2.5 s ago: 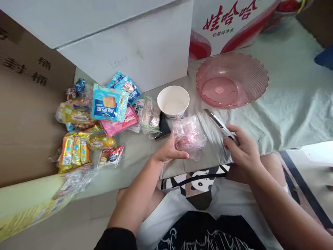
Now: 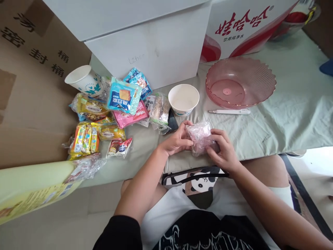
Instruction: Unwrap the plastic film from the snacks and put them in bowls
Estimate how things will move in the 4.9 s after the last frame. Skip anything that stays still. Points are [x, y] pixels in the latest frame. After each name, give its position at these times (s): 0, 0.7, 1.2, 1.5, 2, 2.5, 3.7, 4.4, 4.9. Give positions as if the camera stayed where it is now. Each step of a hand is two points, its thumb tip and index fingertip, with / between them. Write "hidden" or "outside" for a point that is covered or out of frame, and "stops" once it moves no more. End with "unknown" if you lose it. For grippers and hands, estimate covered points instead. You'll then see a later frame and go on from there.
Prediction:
pink snack packets: [199, 137] [192, 131] [194, 132] [197, 131] [195, 132] [194, 133] [236, 92] [227, 94] [227, 94]
clear plastic film sheet: [200, 135] [210, 132] [191, 132] [212, 124] [200, 127] [197, 130] [199, 128] [183, 141] [188, 141]
left hand: [195, 145]/[192, 127] [179, 138]/[177, 129] [178, 133]/[176, 129] [185, 136]/[181, 128] [190, 139]/[185, 150] [193, 136]/[193, 144] [183, 124]/[177, 137] [160, 130]/[176, 142] [169, 129]/[183, 142]
right hand: [207, 147]/[205, 141] [234, 130]/[235, 130] [211, 135]/[202, 130] [226, 111]/[221, 111] [209, 128]/[205, 126] [203, 129]/[200, 129] [224, 109]/[222, 91] [204, 139]/[210, 111] [207, 133]/[204, 115]

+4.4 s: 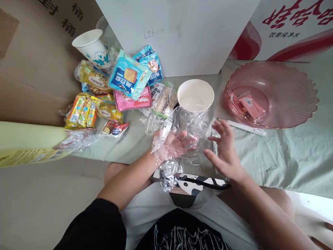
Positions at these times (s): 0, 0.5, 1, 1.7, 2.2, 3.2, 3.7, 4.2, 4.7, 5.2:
clear plastic film sheet: [180, 142] [183, 146] [181, 148] [194, 143] [207, 140] [193, 137] [197, 128] [205, 124] [203, 131] [183, 170]
left hand: [159, 124]/[171, 141] [167, 128]/[178, 145] unknown
right hand: [202, 150]/[218, 122] [207, 144]/[211, 123] [199, 152]/[199, 129] [221, 139]/[220, 140] [230, 132]/[237, 120] [227, 141]/[249, 115] [231, 136]/[230, 124] [249, 132]/[251, 122] [240, 141]/[245, 146] [215, 155]/[198, 142]

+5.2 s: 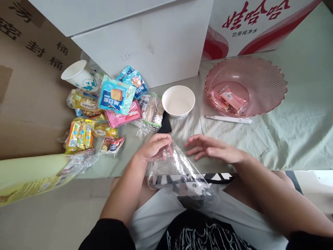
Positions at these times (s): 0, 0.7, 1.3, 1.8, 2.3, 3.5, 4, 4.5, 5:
clear plastic film sheet: [180, 172] [183, 140] [192, 146] [186, 138] [188, 143] [161, 126] hidden hidden hidden
green-edged cracker packet: [153, 111] [153, 111] [153, 111] [153, 111] [153, 111] [153, 111] [152, 110] [152, 109] [181, 149]
crinkled clear plastic wrap: [149, 122] [149, 122] [149, 122] [149, 122] [149, 122] [149, 122] [149, 114] [149, 109] [177, 156]
left hand: [173, 140]/[167, 146] [179, 147]/[187, 135] [167, 130]/[178, 148] [177, 140]/[168, 124] [176, 139]/[174, 138] [163, 126]/[160, 127] [189, 112]/[188, 112] [161, 120]/[156, 104] [185, 156]/[170, 140]
right hand: [204, 152]/[189, 143] [195, 135]/[196, 135] [214, 129]/[204, 150] [196, 141]/[199, 125] [202, 135]/[201, 137] [197, 141]/[196, 143] [203, 136]/[201, 140] [206, 137]/[202, 141] [194, 167]/[184, 155]

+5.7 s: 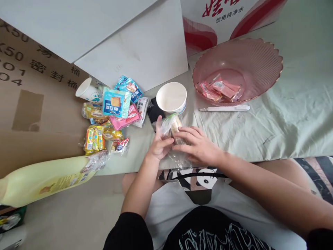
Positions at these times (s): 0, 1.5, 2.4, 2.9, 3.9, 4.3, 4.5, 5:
white utility knife: [225, 108] [219, 123] [197, 132] [194, 140] [195, 142] [196, 133] [197, 131] [200, 125]
crinkled clear plastic wrap: [174, 139] [176, 131] [178, 132] [178, 134] [172, 131] [169, 130] [175, 133] [169, 128]
left hand: [174, 137]/[161, 116] [177, 137]/[179, 139] [177, 140]/[171, 134] [179, 141]/[173, 135] [173, 136]/[164, 132] [167, 132]/[158, 128] [174, 138]/[166, 133] [173, 136]/[157, 124]
right hand: [184, 151]/[172, 149] [208, 122]/[206, 123] [192, 130]/[187, 132] [186, 138]/[186, 128] [185, 143]/[189, 144] [191, 134]/[191, 136] [196, 133]/[195, 133] [188, 144]/[179, 132]

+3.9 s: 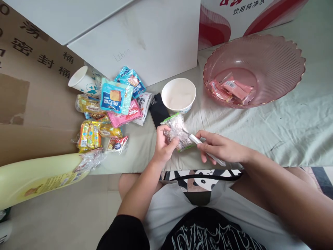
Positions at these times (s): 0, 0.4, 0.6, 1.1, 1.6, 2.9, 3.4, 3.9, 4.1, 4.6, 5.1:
white utility knife: [204, 146] [204, 136] [205, 134] [212, 128] stops
green-edged cracker packet: [177, 132] [175, 130] [180, 134] [174, 129] [180, 135] [184, 139] [184, 138] [184, 138] [182, 136] [186, 137] [186, 138]
crinkled clear plastic wrap: [177, 132] [173, 130] [180, 134] [173, 129] [180, 134] [183, 138] [184, 138] [186, 140] [183, 139] [187, 143] [187, 144]
left hand: [179, 138]/[168, 132] [172, 133]/[161, 128] [180, 140]/[170, 133] [179, 137]/[160, 124] [183, 142]/[172, 127] [183, 141]/[173, 129] [182, 140]/[172, 129] [183, 143]/[167, 126] [181, 140]/[166, 125] [182, 141]/[176, 125] [182, 139]/[177, 127]
right hand: [193, 147]/[196, 147] [199, 137]/[197, 138] [202, 135]/[200, 135] [194, 147]/[185, 134] [194, 145]/[188, 145] [201, 144]/[195, 147] [197, 143]/[197, 148] [192, 149]/[192, 136] [191, 153]/[188, 133] [191, 147]/[198, 144] [190, 147]/[198, 142]

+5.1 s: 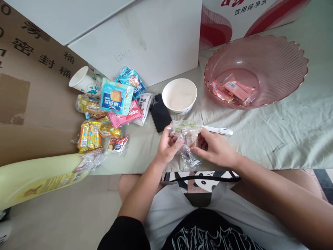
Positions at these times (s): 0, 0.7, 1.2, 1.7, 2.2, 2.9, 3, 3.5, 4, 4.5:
crinkled clear plastic wrap: [188, 145] [188, 147] [187, 147] [187, 148] [188, 149] [188, 150] [188, 150] [188, 152] stops
left hand: [183, 140]/[178, 127] [183, 140]/[179, 134] [183, 139]/[182, 134] [181, 138]/[182, 134] [181, 137]/[179, 140] [182, 138]/[180, 139] [182, 138]/[180, 140] [178, 138]/[178, 143] [176, 138]/[174, 142] [174, 132]/[174, 138]

